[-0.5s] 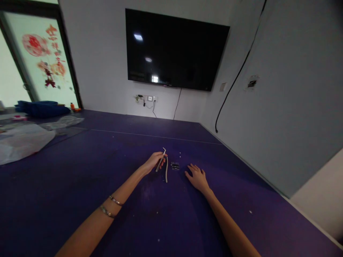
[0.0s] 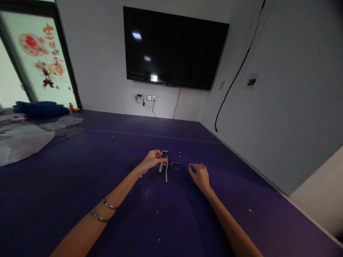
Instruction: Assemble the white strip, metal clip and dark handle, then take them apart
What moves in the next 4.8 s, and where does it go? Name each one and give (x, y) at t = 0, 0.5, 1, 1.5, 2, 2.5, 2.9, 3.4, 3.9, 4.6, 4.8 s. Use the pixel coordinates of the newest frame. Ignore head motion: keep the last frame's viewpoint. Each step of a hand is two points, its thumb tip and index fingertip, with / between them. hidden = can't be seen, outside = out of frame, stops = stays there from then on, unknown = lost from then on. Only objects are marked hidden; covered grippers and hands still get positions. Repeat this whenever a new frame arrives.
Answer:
white toothbrush-like strip: (167, 170) (166, 174) (169, 154) (183, 149) (183, 152) (180, 154) (182, 152) (179, 155) (182, 151) (181, 153) (179, 156)
right hand: (190, 167)/(188, 165) (163, 168)/(168, 171) (175, 159)/(173, 162) (195, 153)/(191, 151) (194, 154)/(191, 152) (192, 155)/(189, 154) stops

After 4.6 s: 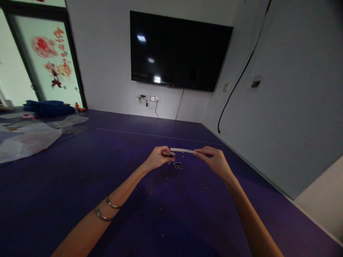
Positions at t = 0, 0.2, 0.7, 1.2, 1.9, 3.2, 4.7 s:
white toothbrush-like strip: (185, 151) (184, 153) (185, 152) (187, 151) (189, 154) (187, 156) (195, 139)
right hand: (196, 154)/(193, 152) (195, 155)/(192, 153) (196, 154)/(193, 153) (197, 154)/(194, 154) (198, 156)/(196, 155) (197, 158)/(194, 156) (203, 148)/(199, 142)

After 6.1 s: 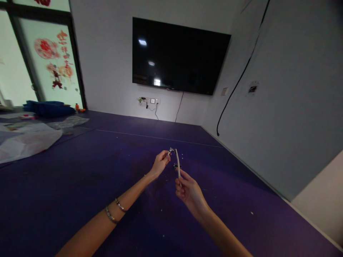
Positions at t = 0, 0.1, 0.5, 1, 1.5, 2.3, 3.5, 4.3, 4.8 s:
white toothbrush-like strip: (178, 166) (179, 166) (181, 164) (179, 166) (179, 169) (180, 171) (177, 171) (192, 147) (186, 154)
left hand: (172, 156)/(172, 155) (172, 155)/(172, 155) (172, 156)/(173, 156) (174, 157)/(174, 158) (174, 158)/(174, 157) (176, 159)/(175, 159) (177, 161)/(175, 160) (174, 157)/(176, 156) (173, 156)/(173, 161)
right hand: (179, 177)/(177, 168) (179, 177)/(178, 168) (180, 178)/(179, 168) (177, 179)/(177, 170) (177, 180)/(177, 172) (178, 182)/(178, 174) (173, 184)/(175, 173) (197, 148)/(194, 161) (191, 154)/(193, 166)

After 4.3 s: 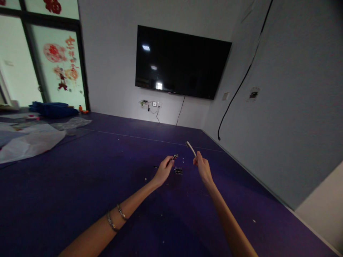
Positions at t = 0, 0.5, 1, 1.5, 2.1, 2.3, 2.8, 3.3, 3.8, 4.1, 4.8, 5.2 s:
dark and silver razor handle: (172, 159) (171, 160) (171, 161) (171, 161) (174, 166) (174, 167) (171, 162) (169, 162) (170, 164) (170, 166) stops
white toothbrush-like strip: (193, 151) (187, 158) (186, 160) (186, 158) (186, 160) (185, 159) (190, 152) (175, 170) (176, 173) (175, 173) (177, 173) (179, 171)
left hand: (175, 161)/(177, 160) (174, 160)/(174, 165) (174, 161)/(173, 167) (175, 161)/(173, 167) (175, 162)/(174, 169) (176, 163)/(175, 170) (175, 160)/(174, 167) (174, 161)/(171, 167) (175, 163)/(172, 170) stops
right hand: (199, 152)/(195, 165) (192, 158)/(194, 170) (192, 158)/(192, 169) (192, 158)/(193, 168) (192, 158)/(193, 169) (192, 159)/(193, 169) (189, 156)/(187, 158) (175, 176)/(172, 177) (176, 178)/(173, 181) (175, 179)/(173, 182) (176, 180)/(175, 184) (177, 180)/(176, 183)

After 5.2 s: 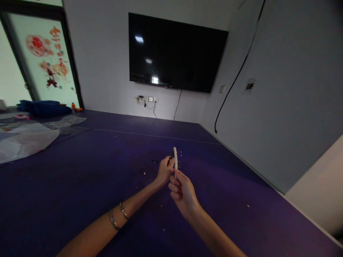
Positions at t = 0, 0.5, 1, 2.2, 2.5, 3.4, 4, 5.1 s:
dark and silver razor handle: (170, 158) (170, 158) (170, 158) (165, 159) (166, 160) (166, 162) (166, 162) (167, 152)
white toothbrush-like strip: (176, 163) (177, 166) (178, 166) (178, 151) (175, 155) (177, 156) (178, 157) (179, 147)
left hand: (174, 159)/(173, 165) (174, 158)/(172, 164) (175, 159)/(173, 165) (168, 158)/(170, 159) (169, 161)/(171, 162) (169, 162)/(171, 164) (169, 162)/(170, 164) (172, 154)/(173, 153)
right hand: (175, 173)/(174, 175) (176, 173)/(175, 176) (177, 173)/(176, 176) (180, 151)/(183, 158) (176, 155)/(179, 161) (178, 156)/(181, 161) (180, 157)/(182, 162) (187, 151)/(181, 147)

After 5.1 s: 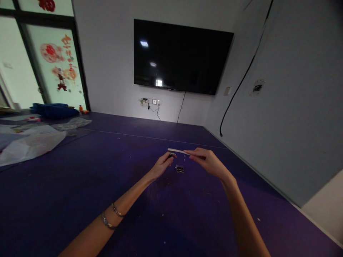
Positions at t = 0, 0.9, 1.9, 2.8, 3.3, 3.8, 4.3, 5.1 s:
dark and silver razor handle: (170, 157) (171, 158) (167, 153) (166, 149) (167, 150) (168, 154) stops
white toothbrush-like strip: (182, 152) (186, 156) (205, 143) (175, 177) (175, 179) stops
metal razor blade clip: (180, 168) (180, 168) (180, 168) (180, 168) (180, 168) (180, 168) (179, 168) (180, 159)
left hand: (174, 159)/(176, 158) (174, 158)/(176, 159) (171, 152)/(172, 154) (170, 149)/(171, 150) (171, 150)/(172, 152) (173, 154)/(174, 156) stops
right hand: (191, 157)/(184, 152) (196, 160)/(189, 154) (206, 147)/(202, 143) (174, 176)/(176, 177) (174, 177)/(176, 178) (184, 167)/(182, 166) (182, 168)/(180, 168) (185, 162)/(180, 160)

